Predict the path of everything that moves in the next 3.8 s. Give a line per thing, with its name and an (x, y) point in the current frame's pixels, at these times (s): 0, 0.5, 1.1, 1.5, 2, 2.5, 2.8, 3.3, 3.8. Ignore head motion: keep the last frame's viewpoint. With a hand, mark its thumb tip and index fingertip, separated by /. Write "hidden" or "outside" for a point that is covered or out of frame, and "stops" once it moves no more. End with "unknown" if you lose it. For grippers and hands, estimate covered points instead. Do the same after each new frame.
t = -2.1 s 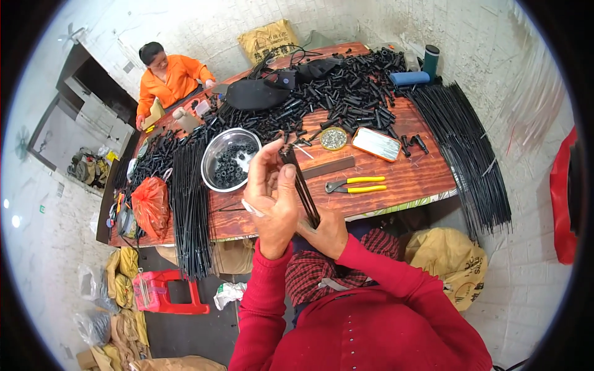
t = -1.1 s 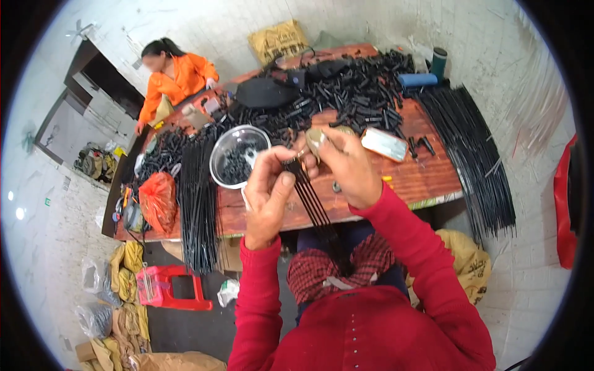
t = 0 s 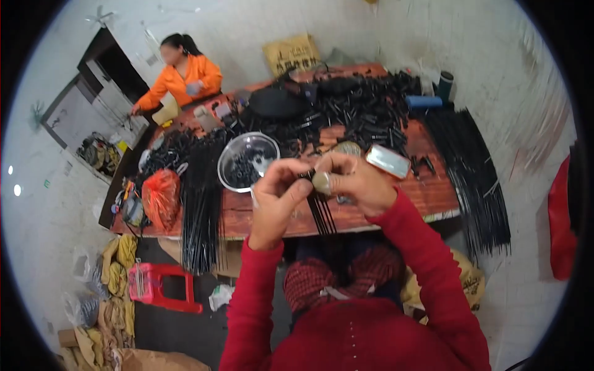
bundle of thin black ribs: (323, 218) (322, 232) (324, 226) (323, 224) (322, 226) (322, 223) (322, 223) (322, 223) (322, 233)
left hand: (309, 184)/(304, 167) (301, 195)/(293, 179) (304, 197)/(295, 179) (306, 187)/(294, 169) (307, 190)/(297, 169) (305, 182)/(293, 168) (297, 184)/(292, 162) (302, 183)/(292, 165) (290, 186)/(297, 193)
right hand: (320, 180)/(321, 180) (322, 184)/(316, 181) (319, 193)/(311, 184) (314, 199)/(310, 182) (315, 198)/(307, 187) (311, 201)/(306, 186) (313, 203)/(307, 189) (315, 203)/(306, 186) (313, 222)/(305, 207)

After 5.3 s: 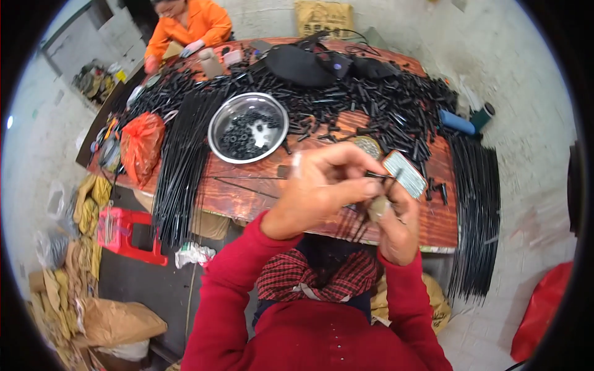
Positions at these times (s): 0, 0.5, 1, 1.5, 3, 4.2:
bundle of thin black ribs: (357, 223) (354, 203) (344, 199) (334, 223) (329, 242) (335, 240)
small black plastic ring: hidden hidden hidden (323, 127) (317, 168) (324, 169)
left hand: (374, 185)/(377, 169) (308, 124)/(312, 116) (269, 119)/(270, 117) (316, 119)/(328, 115) (302, 160)/(328, 144) (318, 153)/(327, 146)
right hand: (378, 202)/(367, 180) (379, 180)/(372, 170) (361, 174)/(355, 172) (336, 188)/(327, 179) (323, 216)/(317, 195) (329, 210)/(323, 195)

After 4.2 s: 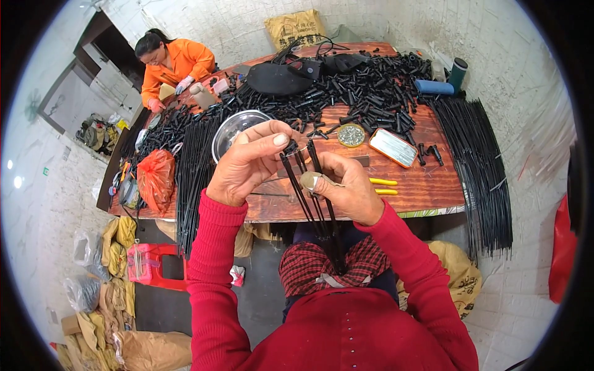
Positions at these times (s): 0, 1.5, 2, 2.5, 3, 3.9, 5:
bundle of thin black ribs: (317, 204) (320, 208) (324, 209) (321, 212) (328, 209) (321, 213) (314, 222)
small black plastic ring: (290, 147) (297, 152) (302, 149) (298, 159) (307, 150) (299, 162) (289, 178)
left hand: (280, 135)/(288, 129) (282, 152)/(293, 139) (295, 168)/(294, 140) (293, 176)/(289, 151) (305, 164)/(302, 142) (297, 180)/(297, 151) (287, 193)/(283, 167)
right hand: (305, 180)/(303, 172) (311, 181)/(301, 172) (313, 178)/(306, 171) (311, 184)/(304, 177) (319, 180)/(312, 168) (315, 185)/(303, 177) (305, 206)/(297, 200)

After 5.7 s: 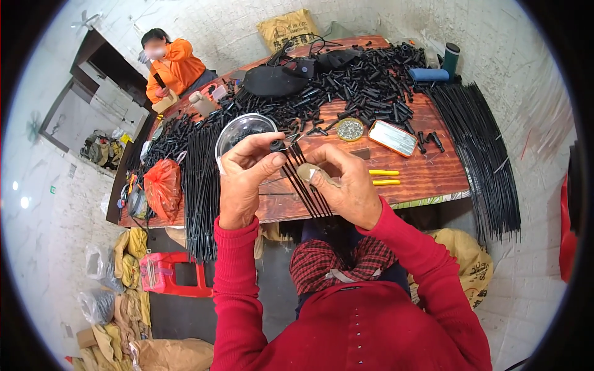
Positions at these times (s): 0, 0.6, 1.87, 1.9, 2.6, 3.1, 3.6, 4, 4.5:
bundle of thin black ribs: (313, 197) (314, 198) (304, 205) (304, 205) (311, 202) (307, 200) (295, 207) (295, 209) (291, 215)
small black plastic ring: (278, 145) (279, 145) (263, 158) (263, 158) (278, 153) (261, 142) (252, 152) (257, 155) (257, 164)
yellow-handled cutting pliers: (377, 177) (377, 177) (377, 177) (377, 177) (377, 177) (377, 177) (358, 180) (311, 168) (231, 201)
left hand: (285, 157)/(280, 135) (283, 157)/(278, 136) (275, 166)/(271, 141) (275, 168)/(272, 142) (297, 160)/(285, 130) (264, 146)/(281, 131) (242, 154)/(269, 155) (244, 158)/(274, 129) (254, 170)/(288, 150)
right hand: (303, 175)/(309, 165) (299, 175)/(306, 171) (292, 188)/(301, 177) (293, 190)/(300, 179) (298, 163)/(306, 146) (360, 165)/(363, 159) (373, 187)/(379, 177) (347, 176)/(348, 181) (338, 182)/(354, 175)

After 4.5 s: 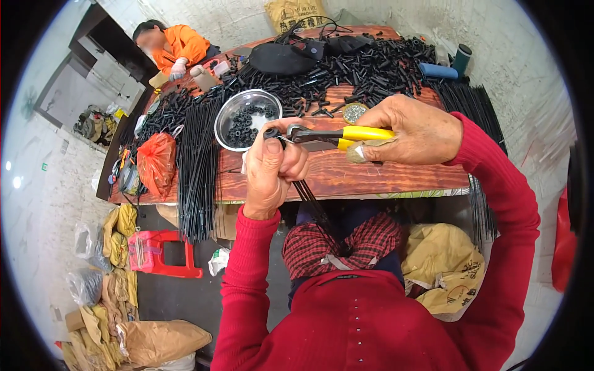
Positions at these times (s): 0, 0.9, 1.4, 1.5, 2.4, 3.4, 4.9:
bundle of thin black ribs: (304, 192) (315, 189) (314, 186) (313, 185) (288, 178) (308, 179) (309, 183)
small black plastic ring: (271, 134) (293, 136) (294, 132) (293, 131) hidden (278, 120) (283, 129)
yellow-handled cutting pliers: (338, 137) (373, 147) (356, 134) (349, 121) (434, 247) (338, 106) (305, 111)
left hand: (269, 140)/(304, 123) (301, 145)/(316, 122) (301, 139)/(319, 117) (301, 134)/(317, 113) (267, 127)/(280, 113) (274, 123)/(299, 103) (282, 133)/(308, 117)
right hand: (357, 161)/(371, 156) (377, 175)/(379, 172) (388, 157)/(377, 165) (384, 159)/(380, 132) (421, 226)/(407, 225) (370, 153)/(353, 138) (372, 158)/(344, 159)

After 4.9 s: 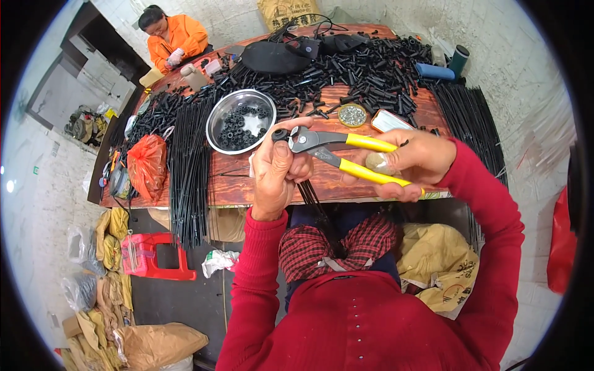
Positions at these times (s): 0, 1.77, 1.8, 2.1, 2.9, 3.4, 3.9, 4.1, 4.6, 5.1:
bundle of thin black ribs: (308, 193) (305, 193) (303, 191) (296, 189) (288, 175) (287, 174) (286, 172) (286, 172) (298, 176) (328, 185)
small black plastic ring: (280, 136) (272, 140) (265, 135) (250, 133) (248, 128) (249, 126) (251, 126) (251, 124) (272, 122) (308, 121)
yellow-handled cutting pliers: (342, 151) (358, 173) (360, 180) (350, 136) (341, 115) (340, 115) (341, 114) (341, 108) (359, 87) (360, 81)
left hand: (279, 141)/(306, 122) (266, 141)/(293, 119) (260, 140)/(286, 117) (248, 132)/(270, 114) (242, 129)/(265, 116) (245, 127)/(266, 115) (247, 127)/(269, 114) (248, 125)/(270, 112) (268, 123)/(290, 113) (328, 124)/(333, 122)
right hand: (375, 168)/(345, 167) (375, 174)/(362, 208) (368, 192)/(361, 212) (360, 148)/(362, 144) (351, 118)/(356, 114) (347, 118)/(352, 113) (346, 121)/(349, 110) (348, 114)/(350, 106) (354, 98)/(355, 103) (350, 103)/(345, 110)

